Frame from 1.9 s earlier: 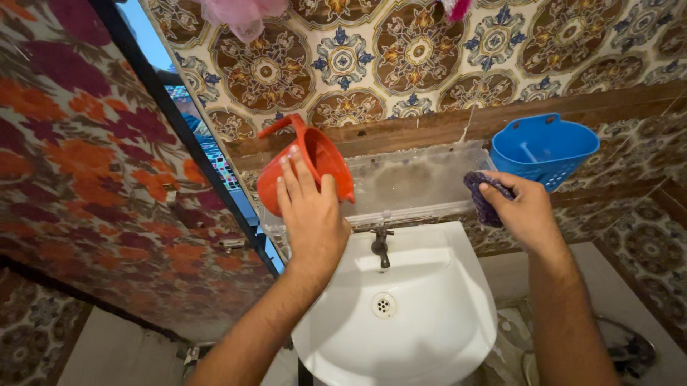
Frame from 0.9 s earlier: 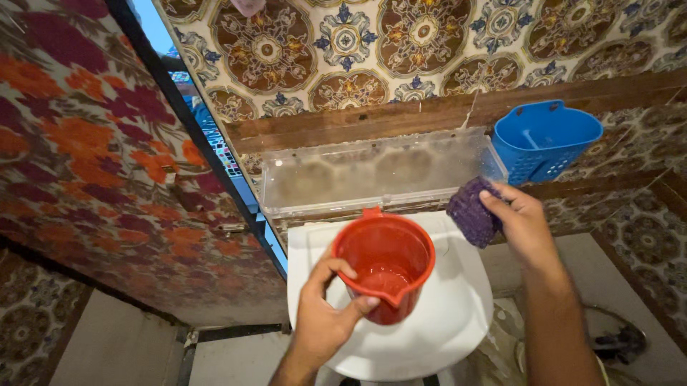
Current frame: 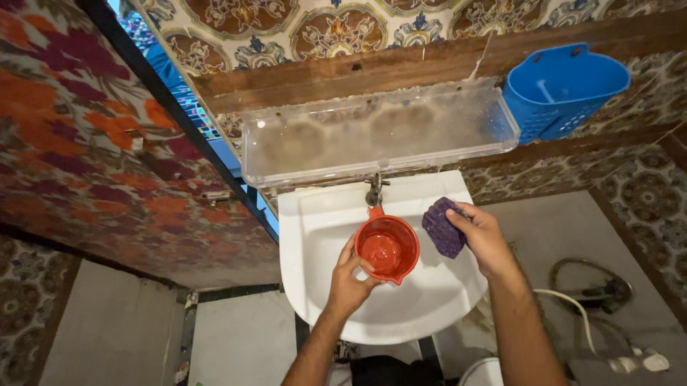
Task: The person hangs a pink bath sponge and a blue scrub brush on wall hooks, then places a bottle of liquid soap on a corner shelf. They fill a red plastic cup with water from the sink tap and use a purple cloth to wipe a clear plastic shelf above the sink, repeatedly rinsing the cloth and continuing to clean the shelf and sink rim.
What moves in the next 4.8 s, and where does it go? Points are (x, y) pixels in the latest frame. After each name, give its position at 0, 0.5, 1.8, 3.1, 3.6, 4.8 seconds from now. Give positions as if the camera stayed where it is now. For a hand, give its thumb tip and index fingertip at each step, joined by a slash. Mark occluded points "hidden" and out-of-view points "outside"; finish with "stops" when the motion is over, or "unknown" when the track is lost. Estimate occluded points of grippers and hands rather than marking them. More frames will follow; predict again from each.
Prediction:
red plastic cup: (386, 249) (388, 266) (380, 267) stops
purple cloth: (443, 226) (442, 229) (504, 139) (350, 128) (242, 154) (395, 117)
left hand: (386, 278)/(371, 271) (387, 293)/(373, 288) (375, 268)/(363, 225) (226, 173)/(239, 144) (137, 209)/(158, 174) (290, 160)/(303, 133)
right hand: (450, 213)/(441, 206) (449, 216)/(440, 211) (522, 123)/(522, 110) (349, 139)/(353, 124) (246, 166)/(244, 151) (395, 126)/(392, 111)

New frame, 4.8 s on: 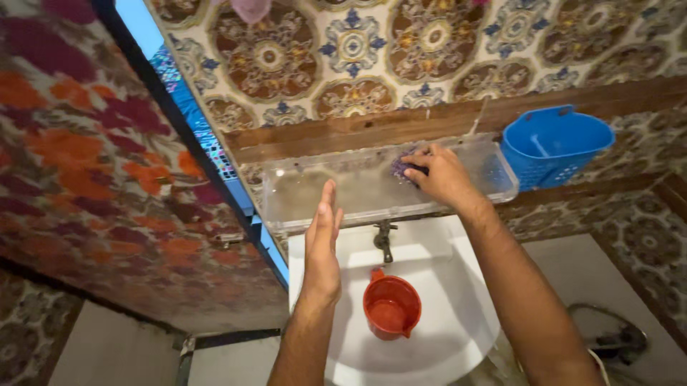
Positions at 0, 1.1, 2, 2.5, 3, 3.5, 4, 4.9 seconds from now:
purple cloth: (406, 167) (463, 177) (339, 212) (268, 224) (265, 227) (301, 226) (341, 219) (436, 193)
left hand: (321, 208)/(328, 184) (334, 204)/(341, 179) (237, 244)/(248, 215) (195, 256)/(209, 228) (193, 257)/(208, 228) (228, 249)/(240, 220) (255, 243)/(267, 214) (319, 226)/(325, 199)
right hand: (406, 175)/(403, 162) (464, 181)/(468, 171) (344, 219)/(343, 209) (274, 230)/(276, 221) (275, 231)/(276, 225) (307, 228)/(309, 223) (346, 221)/(349, 215) (443, 197)/(442, 183)

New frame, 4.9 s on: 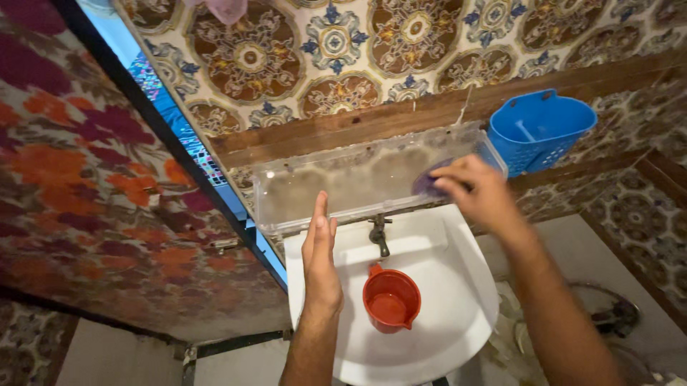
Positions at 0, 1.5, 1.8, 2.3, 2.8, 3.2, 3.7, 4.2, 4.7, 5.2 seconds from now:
purple cloth: (432, 182) (511, 187) (508, 188) (500, 192) (500, 208) (465, 217) (423, 227) (408, 215) (425, 209) (461, 209)
left hand: (317, 221)/(322, 194) (405, 203)/(403, 180) (417, 202)/(412, 177) (420, 205)/(412, 180) (418, 209)/(408, 183) (408, 216)/(399, 188) (368, 225)/(361, 195) (345, 233)/(335, 206) (352, 222)/(348, 195) (347, 224)/(344, 196)
right hand: (438, 185)/(436, 171) (520, 185)/(525, 175) (508, 171)/(512, 163) (503, 171)/(507, 164) (515, 188)/(516, 183) (481, 198)/(485, 196) (434, 208)/(439, 207) (406, 216)/(414, 209) (426, 214)/(428, 207) (465, 207)/(467, 200)

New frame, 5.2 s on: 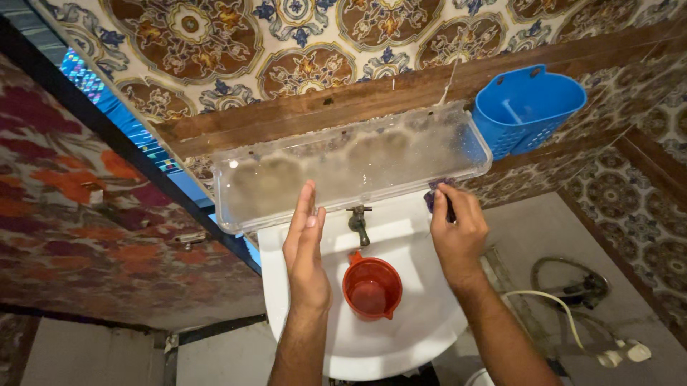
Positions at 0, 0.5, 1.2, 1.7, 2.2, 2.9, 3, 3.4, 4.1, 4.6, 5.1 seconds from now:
purple cloth: (437, 196) (396, 205) (256, 228) (196, 232) (180, 210) hidden hidden hidden (279, 218) (381, 189) (427, 174)
left hand: (309, 220)/(308, 186) (261, 243)/(261, 206) (158, 304)/(158, 264) (96, 339)/(99, 297) (93, 305)/(98, 266) (118, 274)/(123, 242) (129, 270)/(133, 238) (142, 275)/(147, 239) (195, 277)/(204, 238) (263, 253)/(270, 217) (309, 231)/(313, 197)
right hand: (441, 194)/(443, 186) (397, 202)/(399, 197) (256, 240)/(254, 233) (198, 248)/(192, 236) (183, 232)/(175, 215) (203, 197)/(209, 193) (202, 197)/(206, 192) (186, 220)/(194, 216) (283, 215)/(296, 213) (388, 184)/(397, 186) (434, 170)/(442, 173)

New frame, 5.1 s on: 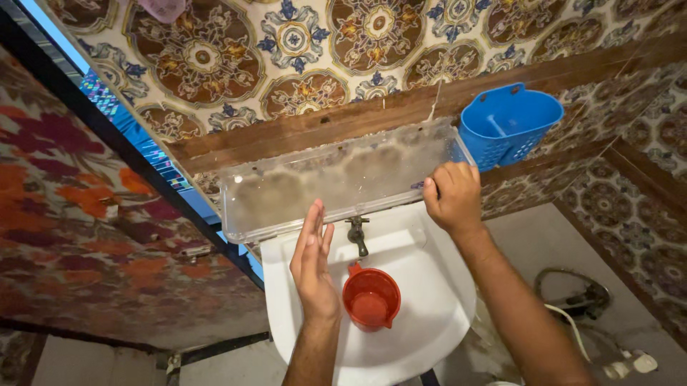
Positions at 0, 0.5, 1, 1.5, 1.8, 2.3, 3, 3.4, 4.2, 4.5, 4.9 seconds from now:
purple cloth: (420, 186) (394, 193) (392, 197) (349, 201) (308, 213) (276, 213) (248, 205) (227, 206) (275, 188) (317, 176) (344, 172)
left hand: (309, 237)/(314, 207) (293, 246)/(298, 214) (283, 254)/(286, 222) (271, 258)/(275, 226) (249, 271)/(253, 237) (211, 282)/(217, 247) (192, 284)/(197, 249) (190, 281)/(197, 246) (217, 272)/(224, 240) (243, 260)/(249, 228) (261, 253)/(266, 220)
right hand: (426, 181)/(434, 184) (402, 184)/(410, 190) (402, 185)/(408, 191) (356, 191)/(363, 195) (308, 207)/(315, 206) (280, 222)/(277, 213) (260, 216)/(247, 204) (232, 221)/(223, 209) (290, 205)/(278, 179) (327, 194)/(320, 166) (351, 190)/(348, 161)

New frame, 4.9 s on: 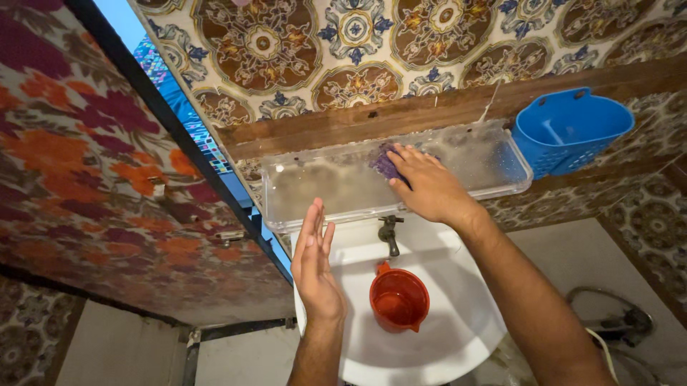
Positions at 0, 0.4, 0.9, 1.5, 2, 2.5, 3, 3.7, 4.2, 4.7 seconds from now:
purple cloth: (389, 163) (442, 151) (472, 141) (394, 157) (320, 174) (284, 185) (267, 186) (291, 207) (348, 198) (376, 193)
left hand: (309, 238)/(313, 206) (328, 230)/(332, 198) (350, 224)/(354, 192) (333, 228)/(336, 194) (277, 253)/(279, 215) (234, 273)/(236, 234) (225, 276)/(229, 238) (258, 272)/(261, 235) (290, 261)/(293, 226) (321, 249)/(320, 214)
right hand: (395, 182)/(394, 152) (444, 170)/(450, 140) (464, 158)/(487, 132) (393, 177)/(403, 150) (315, 201)/(326, 166) (283, 208)/(288, 175) (273, 212)/(266, 180) (292, 237)/(290, 210) (352, 208)/(354, 199) (384, 195)/(383, 189)

